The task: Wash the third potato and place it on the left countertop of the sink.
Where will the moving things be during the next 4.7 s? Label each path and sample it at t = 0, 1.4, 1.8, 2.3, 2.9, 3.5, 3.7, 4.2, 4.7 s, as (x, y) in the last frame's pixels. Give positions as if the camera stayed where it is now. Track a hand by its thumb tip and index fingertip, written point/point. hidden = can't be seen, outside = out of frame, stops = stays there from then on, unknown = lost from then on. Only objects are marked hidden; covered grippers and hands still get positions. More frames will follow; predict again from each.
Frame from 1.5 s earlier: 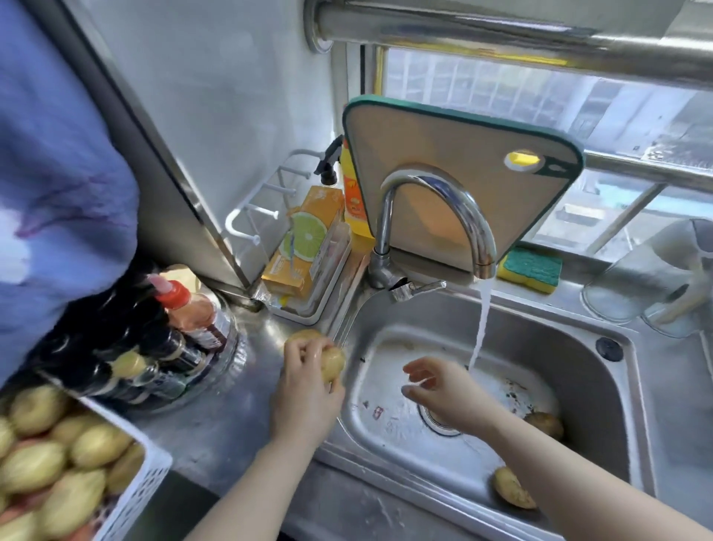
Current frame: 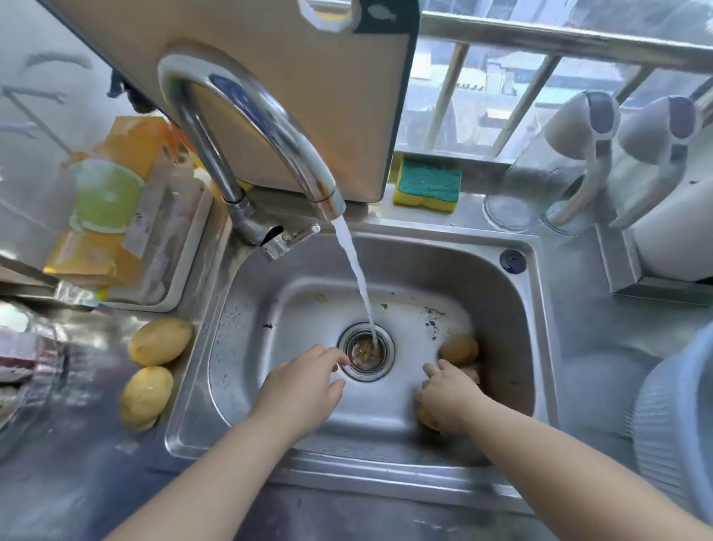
yellow oval potato: (432, 411) (347, 300) (355, 315) (356, 292) (348, 302) (350, 306) (352, 296) (361, 300) (367, 295)
left hand: (344, 367)/(351, 347) (360, 278)/(374, 290) (362, 291)/(382, 292) (343, 268)/(371, 285) (345, 268)/(370, 274) (370, 287)/(374, 268) (341, 267)/(365, 277) (365, 292)/(338, 265) (372, 277)/(362, 256)
right hand: (433, 399)/(430, 394) (367, 273)/(346, 276) (365, 274)/(352, 284) (349, 298)/(360, 258) (368, 280)/(355, 262) (375, 275)/(347, 279) (343, 292)/(346, 266) (371, 262)/(354, 260) (379, 300)/(364, 279)

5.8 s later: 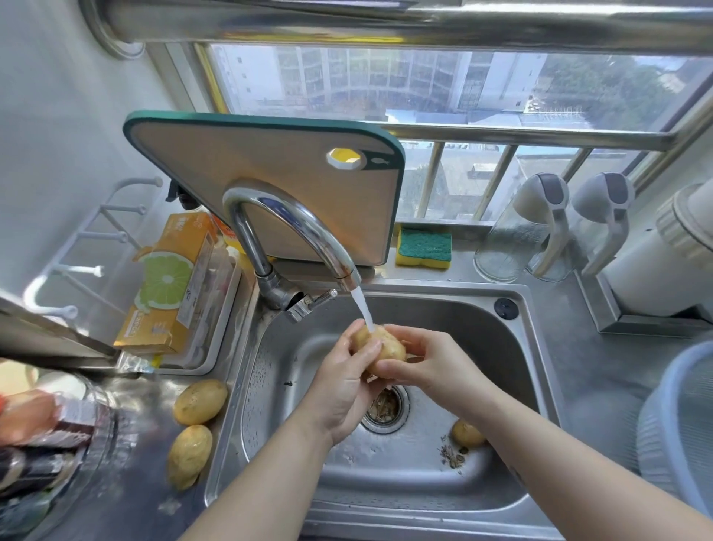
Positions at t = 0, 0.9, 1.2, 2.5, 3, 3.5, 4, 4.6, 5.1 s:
left hand: (383, 341)/(371, 318) (363, 324)/(376, 324) (359, 321)/(374, 311) (367, 321)/(365, 299) (340, 312)/(344, 294) (400, 340)/(389, 314) (353, 307)/(379, 321) (362, 318)/(379, 320) (371, 325)/(386, 312)
right hand: (373, 371)/(375, 330) (368, 381)/(374, 317) (375, 357)/(366, 335) (364, 313)/(349, 330) (355, 332)/(342, 324) (378, 322)/(360, 320) (352, 346)/(345, 341) (358, 369)/(362, 326) (373, 371)/(373, 319)

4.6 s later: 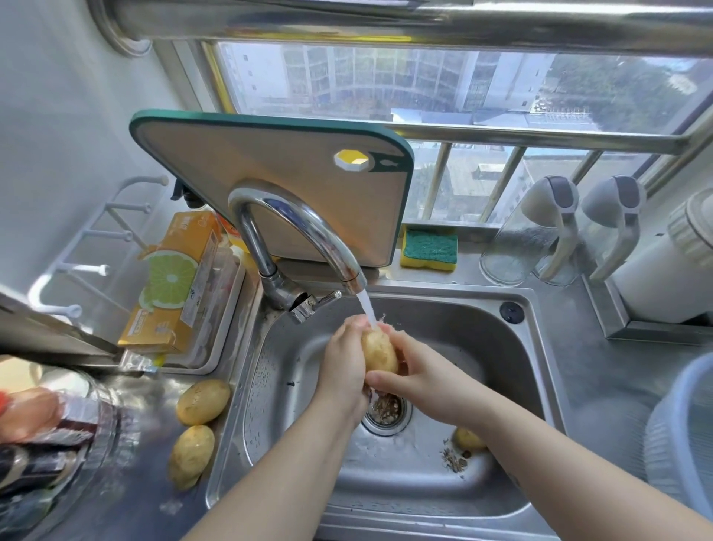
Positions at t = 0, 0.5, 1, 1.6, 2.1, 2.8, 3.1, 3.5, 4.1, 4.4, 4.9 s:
yellow oval potato: (379, 352) (389, 350) (382, 346) (385, 349) (385, 345) (377, 335) (375, 342) (372, 338) (363, 349) (377, 344) (370, 341)
left hand: (366, 321)/(384, 323) (376, 328)/(391, 315) (366, 323)/(395, 323) (369, 318)/(382, 310) (366, 313)/(375, 304) (391, 339)/(380, 307) (362, 314)/(368, 306) (358, 326)/(368, 307) (344, 317)/(370, 319) (364, 316)/(377, 305) (362, 314)/(380, 312)
right hand: (363, 372)/(366, 328) (377, 374)/(378, 321) (372, 366)/(373, 316) (368, 362)/(369, 306) (370, 364)/(373, 305) (385, 316)/(365, 317) (366, 338)/(360, 316) (364, 317)/(356, 317) (359, 372)/(345, 319) (362, 323)/(353, 309) (360, 332)/(348, 314)

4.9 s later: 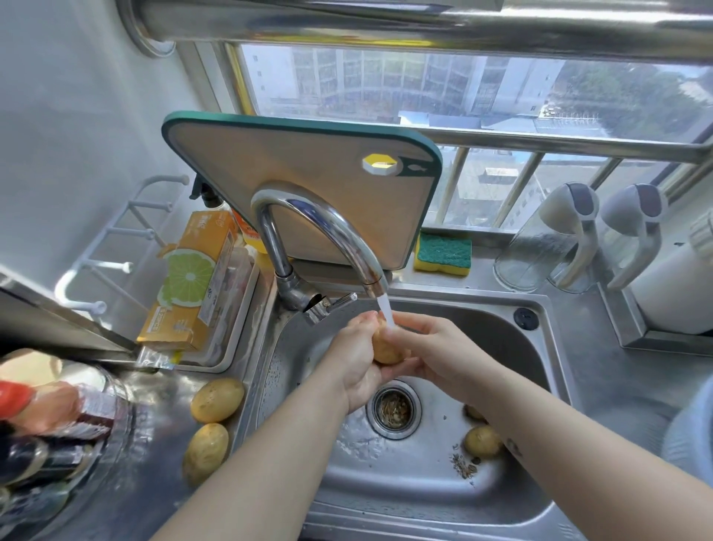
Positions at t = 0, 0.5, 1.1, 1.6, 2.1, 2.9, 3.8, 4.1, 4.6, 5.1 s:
yellow oval potato: (387, 345) (388, 340) (386, 332) (386, 344) (381, 352) (395, 369) (388, 352) (377, 349) (390, 342) (381, 352)
left hand: (378, 317)/(395, 315) (371, 317)/(400, 324) (370, 306)/(394, 314) (368, 325)/(404, 331) (383, 344)/(410, 344) (397, 339)/(417, 353) (387, 324)/(399, 335) (381, 340)/(396, 344) (373, 311)/(405, 346) (370, 305)/(401, 354)
right hand: (378, 335)/(365, 316) (373, 332)/(365, 320) (376, 341)/(369, 310) (372, 351)/(368, 340) (384, 348)/(369, 341) (395, 337)/(379, 354) (375, 320)/(362, 322) (365, 352)/(359, 317) (401, 299)/(376, 318) (374, 310)/(370, 321)

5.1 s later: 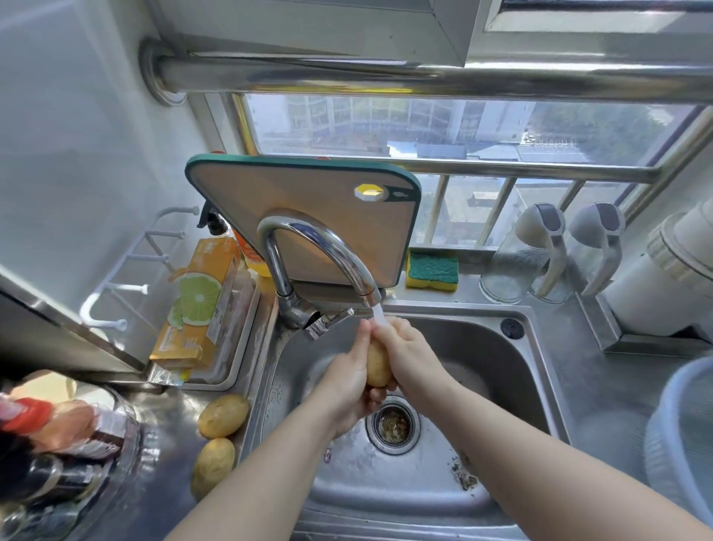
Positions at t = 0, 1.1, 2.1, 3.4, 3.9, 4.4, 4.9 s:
yellow oval potato: (378, 360) (382, 360) (381, 357) (371, 346) (385, 349) (385, 354) (392, 335)
left hand: (366, 317)/(396, 361) (368, 324)/(393, 354) (395, 343)/(390, 335) (376, 325)/(370, 315) (385, 338)/(377, 316) (366, 326)/(386, 328) (373, 319)/(387, 310)
right hand: (369, 322)/(367, 332) (382, 328)/(374, 333) (383, 323)/(366, 338) (376, 347)/(361, 333) (387, 357)/(376, 343) (386, 382)/(377, 331) (391, 333)/(390, 308)

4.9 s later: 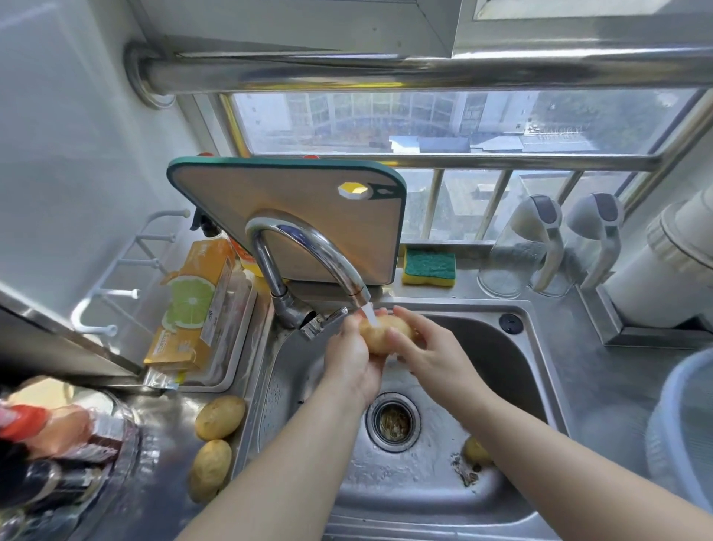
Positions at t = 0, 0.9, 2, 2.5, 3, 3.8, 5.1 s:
yellow oval potato: (384, 334) (374, 349) (422, 325) (395, 351) (380, 351) (366, 352) (359, 352)
left hand: (366, 318)/(379, 309) (366, 319)/(384, 338) (373, 294)/(410, 300) (382, 327)/(392, 324) (398, 340)/(394, 324) (369, 335)/(375, 328) (354, 337)/(360, 338)
right hand: (383, 332)/(382, 306) (383, 307)/(379, 342) (429, 312)/(424, 302) (376, 356)/(385, 334) (402, 317)/(378, 319) (376, 330)/(356, 325) (374, 351)/(375, 340)

